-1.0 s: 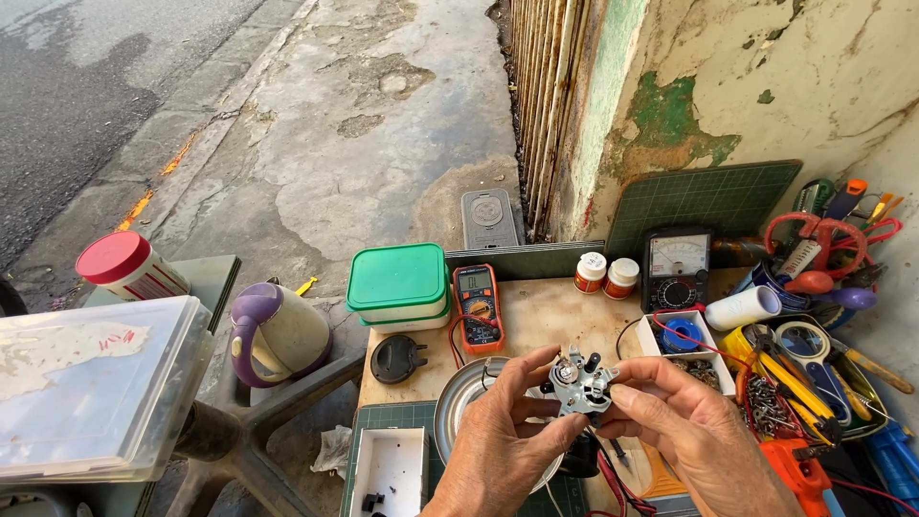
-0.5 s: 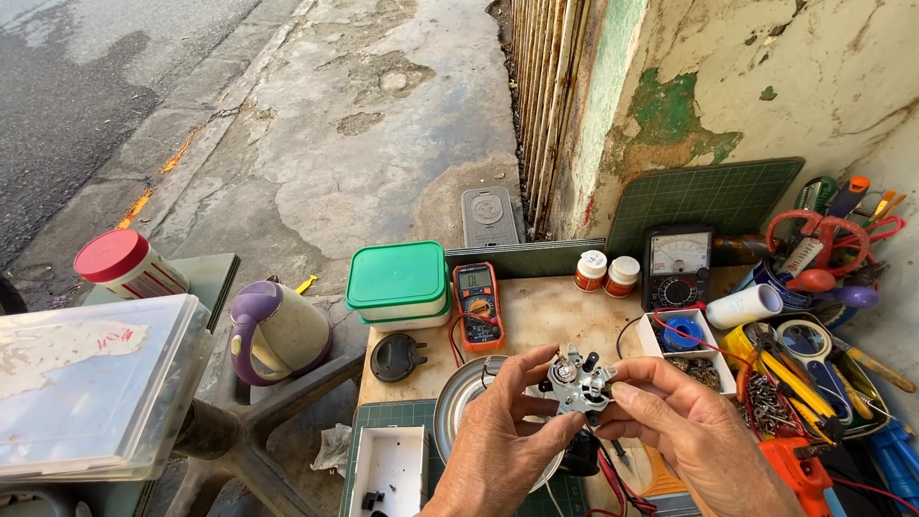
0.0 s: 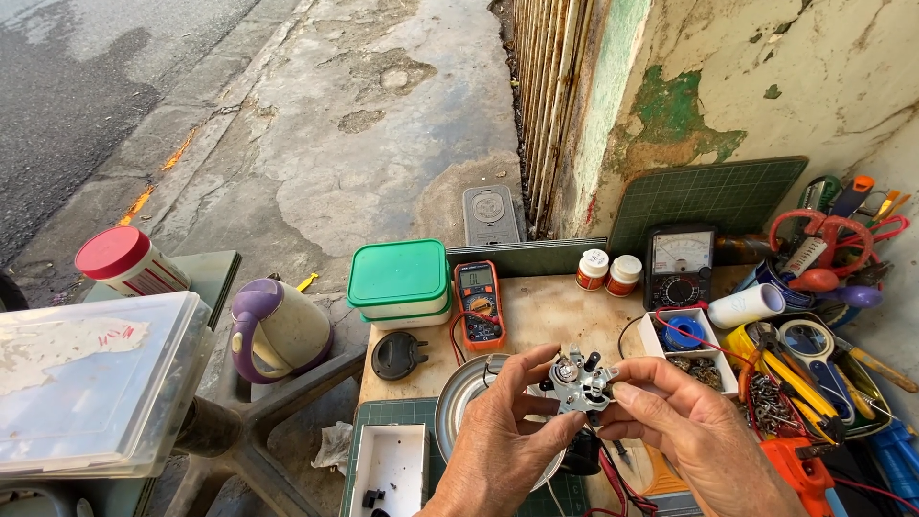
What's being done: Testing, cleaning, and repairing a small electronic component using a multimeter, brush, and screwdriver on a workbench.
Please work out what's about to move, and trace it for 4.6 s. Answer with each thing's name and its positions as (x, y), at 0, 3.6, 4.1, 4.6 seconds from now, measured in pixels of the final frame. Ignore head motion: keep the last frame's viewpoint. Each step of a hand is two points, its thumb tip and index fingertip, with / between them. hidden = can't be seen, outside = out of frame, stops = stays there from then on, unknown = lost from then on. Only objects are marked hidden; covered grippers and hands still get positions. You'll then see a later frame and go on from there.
small metal and black kettle thermostat: (580, 383) hidden hidden outside
right hand: (623, 390)/(606, 381) (556, 370)/(558, 366) (557, 367)/(562, 380) outside

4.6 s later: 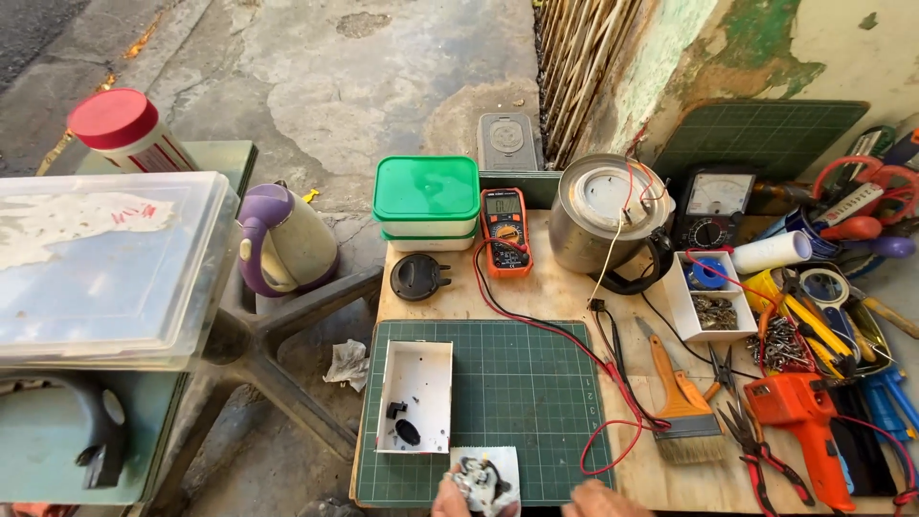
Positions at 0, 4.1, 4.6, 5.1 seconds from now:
small metal and black kettle thermostat: (481, 487) hidden hidden (566, 395)
white paper tissue: (485, 468) hidden hidden (501, 339)
left hand: (443, 484)/(463, 469) (710, 334)/(716, 346) unknown
right hand: (561, 504)/outside outside outside outside

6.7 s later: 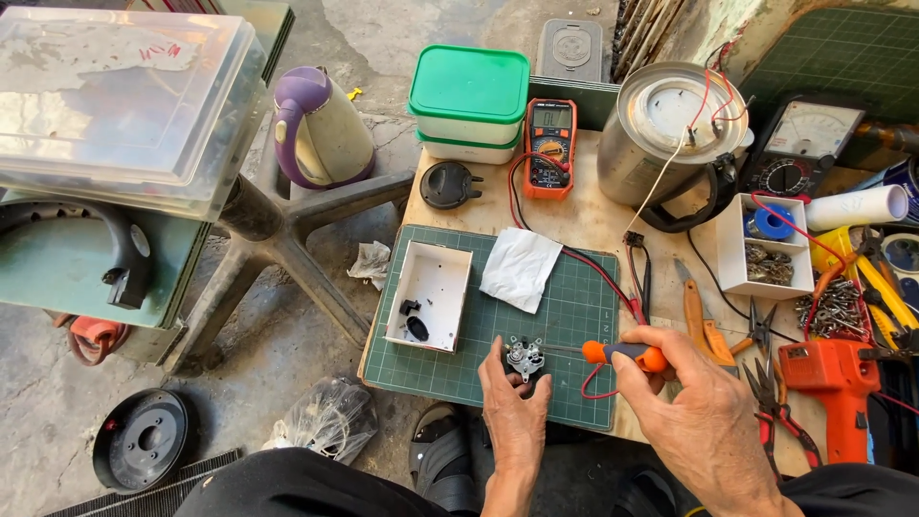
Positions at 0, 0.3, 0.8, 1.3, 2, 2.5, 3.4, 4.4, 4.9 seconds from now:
small metal and black kettle thermostat: (524, 358) (523, 360) (519, 357) (519, 358) (521, 357) (520, 356) (521, 358) (517, 356) (527, 339)
orange and dark blue screwdriver: (620, 353) (609, 352) (602, 351) (602, 353) (593, 351) (574, 347) hidden (558, 342) (569, 331)
left hand: (544, 376)/(499, 338) (534, 374)/(509, 345) (533, 373)/(508, 344) (534, 374)/(509, 345) (534, 372)/(510, 344) (535, 372)/(508, 341) (533, 372)/(490, 330) (512, 375)/(490, 330) (510, 352)/(511, 309)
right hand: (619, 368)/(627, 341) (606, 362)/(611, 339) (603, 360)/(608, 336) (603, 363)/(606, 340) (584, 356)/(603, 341) (558, 363)/(588, 344) (553, 345)/(535, 312) (580, 354)/(556, 350) (549, 337)/(561, 312)

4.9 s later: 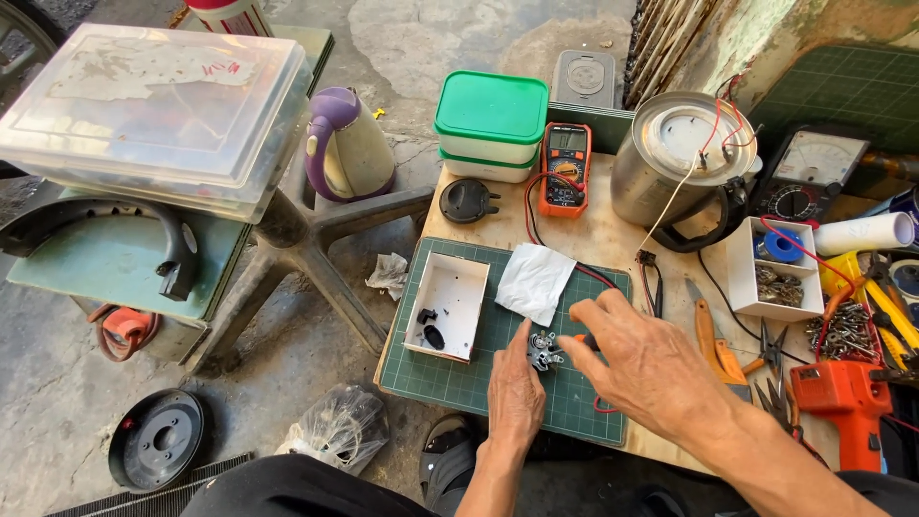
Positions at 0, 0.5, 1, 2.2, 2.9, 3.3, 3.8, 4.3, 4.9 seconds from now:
orange and dark blue screwdriver: (586, 342) (581, 340) (575, 338) (631, 331) hidden hidden (623, 315) (595, 319) (597, 316)
left hand: (525, 364)/(527, 322) (543, 368)/(543, 345) (551, 358)/(550, 354) (550, 352)/(540, 355) (552, 350)/(536, 355) (518, 300)/(511, 313) (482, 293)/(481, 274) (550, 373)/(520, 337) (549, 371)/(521, 336)
right hand: (567, 346)/(579, 323) (564, 331)/(583, 336) (593, 349)/(557, 323) (638, 336)/(632, 327) (616, 350)/(613, 348) (615, 350)/(616, 349) (615, 323)/(617, 316) (589, 324)/(594, 317) (592, 320)/(597, 316)

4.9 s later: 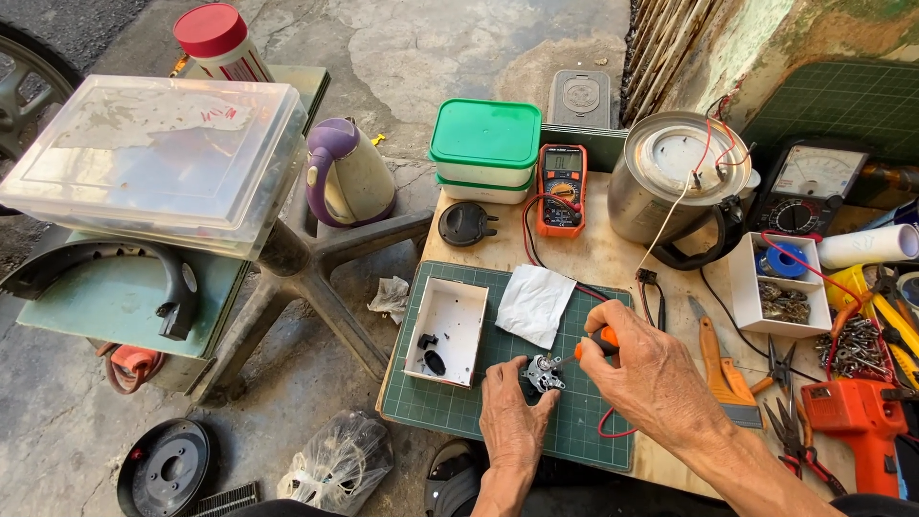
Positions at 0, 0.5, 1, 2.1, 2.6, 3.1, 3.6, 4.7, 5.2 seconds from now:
orange and dark blue screwdriver: (596, 343) (593, 352) (579, 360) (581, 360) hidden hidden hidden (580, 361) (582, 355)
left hand: (554, 395)/(525, 360) (553, 396)/(526, 358) (542, 379)/(534, 351) (546, 373)/(544, 359) (555, 393)/(535, 355) (555, 391)/(534, 354) (553, 391)/(535, 351) (561, 390)/(528, 352) (542, 380)/(546, 348)
right hand: (592, 348)/(596, 343) (584, 359)/(598, 346) (557, 365)/(600, 359) (564, 365)/(601, 357) (573, 367)/(601, 356) (569, 367)/(583, 356) (569, 350)/(602, 339) (597, 369)/(561, 344) (605, 358)/(578, 349)

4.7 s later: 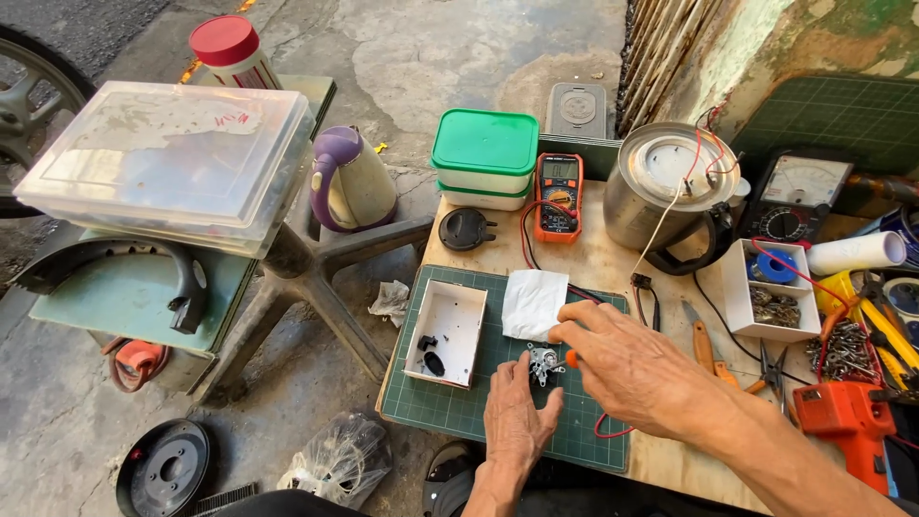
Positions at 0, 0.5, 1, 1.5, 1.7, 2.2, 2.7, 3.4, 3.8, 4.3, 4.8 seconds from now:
orange and dark blue screwdriver: (574, 358) (576, 352) (580, 356) (584, 361) (606, 330) (595, 329) (595, 328) (594, 327) (595, 329) (575, 375) (588, 351)
left hand: (558, 390)/(525, 353) (538, 381)/(543, 349) (555, 386)/(546, 363) (555, 378)/(548, 369) (551, 375)/(547, 374) (513, 386)/(513, 361) (545, 414)/(530, 403) (536, 397)/(529, 404) (453, 315)/(449, 320) (483, 329)/(485, 305) (570, 379)/(524, 321)
right hand: (590, 365)/(555, 341) (598, 355)/(572, 346) (559, 345)/(584, 340) (593, 373)/(581, 367) (611, 340)/(605, 331) (592, 338)/(590, 326) (587, 337)/(592, 326) (588, 335)/(591, 324) (589, 336)/(593, 327) (576, 387)/(570, 374) (578, 364)/(578, 351)

